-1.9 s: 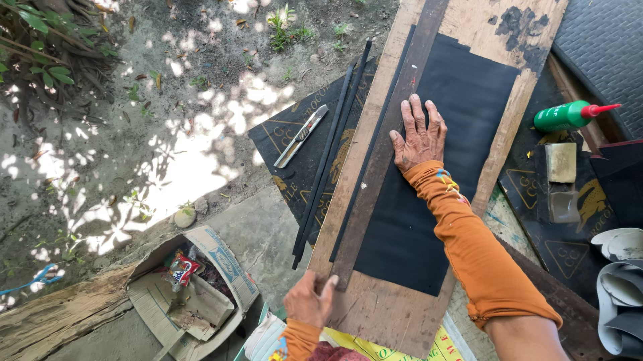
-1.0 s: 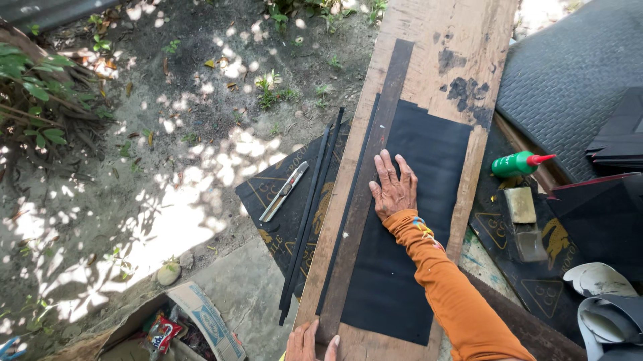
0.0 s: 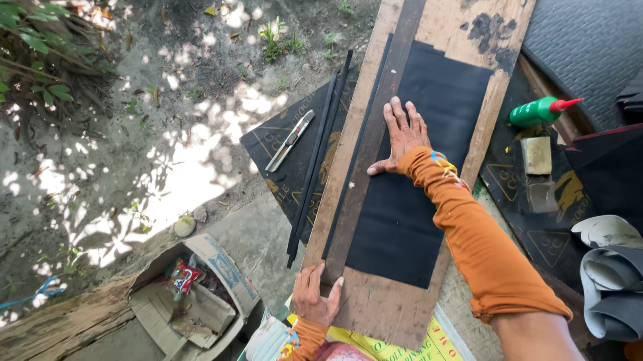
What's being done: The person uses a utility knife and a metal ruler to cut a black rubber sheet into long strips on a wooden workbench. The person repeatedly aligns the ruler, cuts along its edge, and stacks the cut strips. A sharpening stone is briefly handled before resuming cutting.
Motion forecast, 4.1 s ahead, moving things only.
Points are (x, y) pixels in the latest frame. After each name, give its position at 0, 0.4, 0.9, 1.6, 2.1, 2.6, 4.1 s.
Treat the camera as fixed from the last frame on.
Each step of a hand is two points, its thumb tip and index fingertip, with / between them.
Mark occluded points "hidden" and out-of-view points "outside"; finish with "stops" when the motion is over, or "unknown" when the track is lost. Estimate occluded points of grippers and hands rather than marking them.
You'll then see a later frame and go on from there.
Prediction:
silver utility knife: (290, 141) (290, 141) (290, 141) (315, 217) (329, 260) (327, 261) (375, 46)
left hand: (339, 280)/(321, 264) (337, 280)/(321, 263) (309, 213)/(297, 199) (292, 128)/(289, 116) (341, 250)/(333, 251) (339, 252)/(329, 256) (375, 45)/(374, 49)
right hand: (370, 174)/(389, 104) (370, 174)/(389, 103) (374, 166)/(393, 100) (378, 114)/(392, 45) (379, 75)/(394, 52) (380, 74)/(395, 51) (377, 118)/(393, 43)

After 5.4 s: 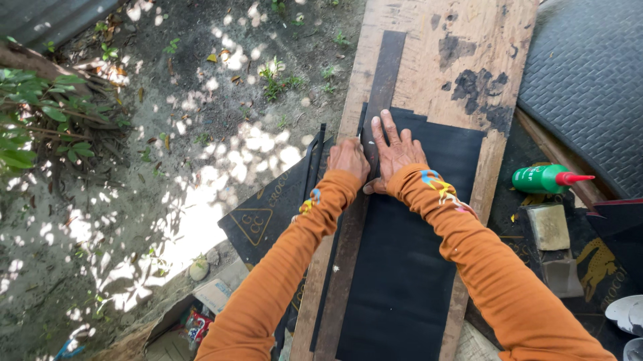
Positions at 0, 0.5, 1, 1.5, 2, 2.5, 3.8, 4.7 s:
silver utility knife: (359, 141) (350, 191) (352, 193) (344, 240) (335, 281) (333, 293) outside (363, 112)
left hand: (360, 147)/(358, 142) (349, 198)/(352, 195) (352, 200)/(353, 192) (346, 255)/(345, 244) (332, 289)/(334, 280) (332, 304)/(334, 295) outside (362, 116)/(364, 121)
right hand: (370, 194)/(378, 118) (374, 191)/(379, 129) (356, 268)/(364, 197) (360, 267)/(366, 199) (352, 317)/(350, 261) (351, 333)/(349, 268) (337, 329)/(336, 264) (367, 196)/(380, 118)

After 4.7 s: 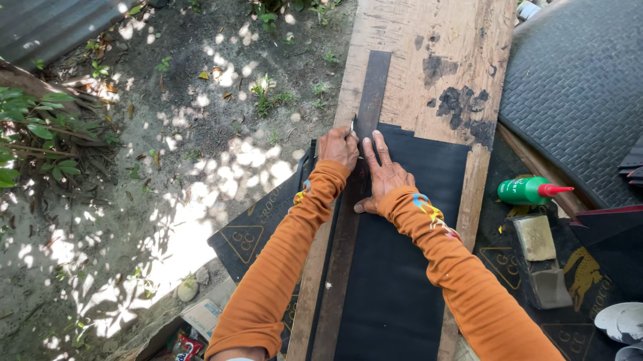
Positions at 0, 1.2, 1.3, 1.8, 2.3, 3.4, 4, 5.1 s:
silver utility knife: (352, 129) (350, 131) (350, 129) (341, 193) (343, 190) (333, 262) (336, 269) outside
left hand: (351, 134)/(353, 138) (349, 135)/(345, 132) (347, 135)/(344, 132) (343, 199)/(340, 192) (345, 197)/(342, 190) (334, 269)/(332, 263) (340, 278)/(336, 265) outside
right hand: (358, 212)/(368, 136) (357, 210)/(366, 136) (357, 210)/(366, 136) (359, 210)/(368, 137) (357, 245)/(362, 178) (349, 298)/(353, 239) (356, 312)/(357, 245) (338, 357)/(345, 282)

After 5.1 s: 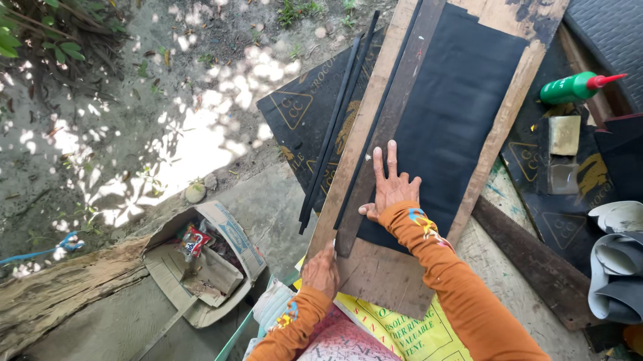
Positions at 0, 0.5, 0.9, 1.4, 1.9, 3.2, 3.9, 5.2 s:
silver utility knife: (333, 247) (329, 234) (332, 217) (314, 207) (318, 221) outside outside outside
long black rubber strip: (376, 115) (376, 115) (376, 115) (377, 112) (375, 114) (358, 135) (359, 130) (379, 92)
left hand: (332, 257)/(332, 241) (337, 239)/(329, 230) (338, 225)/(331, 222) (337, 212)/(324, 200) (332, 231)/(322, 225) (399, 11)/outside (404, 12)/(389, 8) outside
right hand: (363, 212)/(380, 146) (363, 214)/(378, 147) (362, 213)/(378, 146) (363, 213)/(378, 145) (363, 216)/(378, 150) (397, 85)/(418, 27) (396, 84)/(418, 27) (406, 46)/(417, 15)

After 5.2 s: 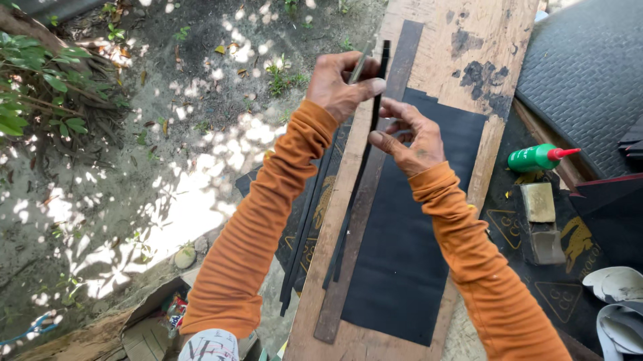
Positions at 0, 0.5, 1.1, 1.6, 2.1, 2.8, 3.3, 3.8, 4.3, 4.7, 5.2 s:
silver utility knife: (359, 67) (323, 214) (289, 312) (289, 247) (276, 311) (277, 317) (278, 318) (298, 343) (319, 338) (304, 341) (315, 323)
long black rubber strip: (360, 170) (382, 133) (340, 171) (348, 156) (336, 187) (327, 196) (322, 195) (324, 208) stops
left hand: (381, 86)/(376, 69) (350, 228)/(360, 226) (303, 304)/(303, 295) (313, 243)/(323, 248) (294, 310)/(298, 311) (291, 312)/(289, 308) (291, 313)/(290, 311) (311, 342)/(295, 324) (327, 339)/(313, 323) (320, 340)/(319, 338) (331, 320)/(329, 319)
right hand: (376, 143)/(384, 115) (390, 68)/(394, 58) (348, 96)/(350, 99) (347, 82)/(347, 80) (353, 107)/(357, 99) (349, 105)/(360, 96) (360, 100)/(367, 82) (390, 196)/(393, 172) (380, 236)/(394, 176) (381, 227)/(395, 172) (391, 204)/(391, 159)

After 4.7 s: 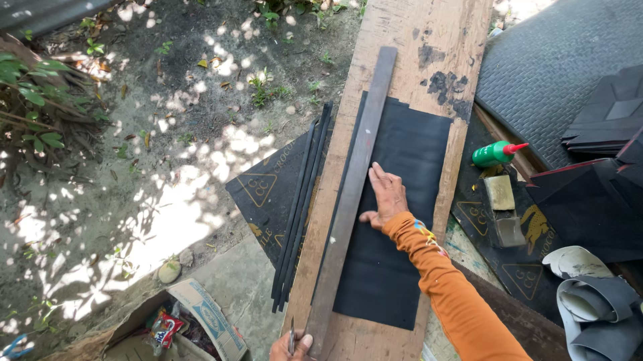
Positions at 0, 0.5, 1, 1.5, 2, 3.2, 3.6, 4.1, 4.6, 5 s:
silver utility knife: (291, 340) (302, 320) (303, 318) (317, 330) stops
long dark metal ruler: (351, 195) (356, 182) (356, 177) stops
left hand: (307, 337)/(306, 336) (317, 316)/(315, 316) (319, 312)/(315, 315) (330, 330)/(310, 313) stops
right hand: (361, 220)/(371, 168) (368, 199)/(366, 157) (367, 198)/(364, 155) (364, 200)/(363, 158) (363, 201)/(364, 158) (365, 197)/(367, 149) (365, 198)/(366, 150) (366, 198)/(365, 151) stops

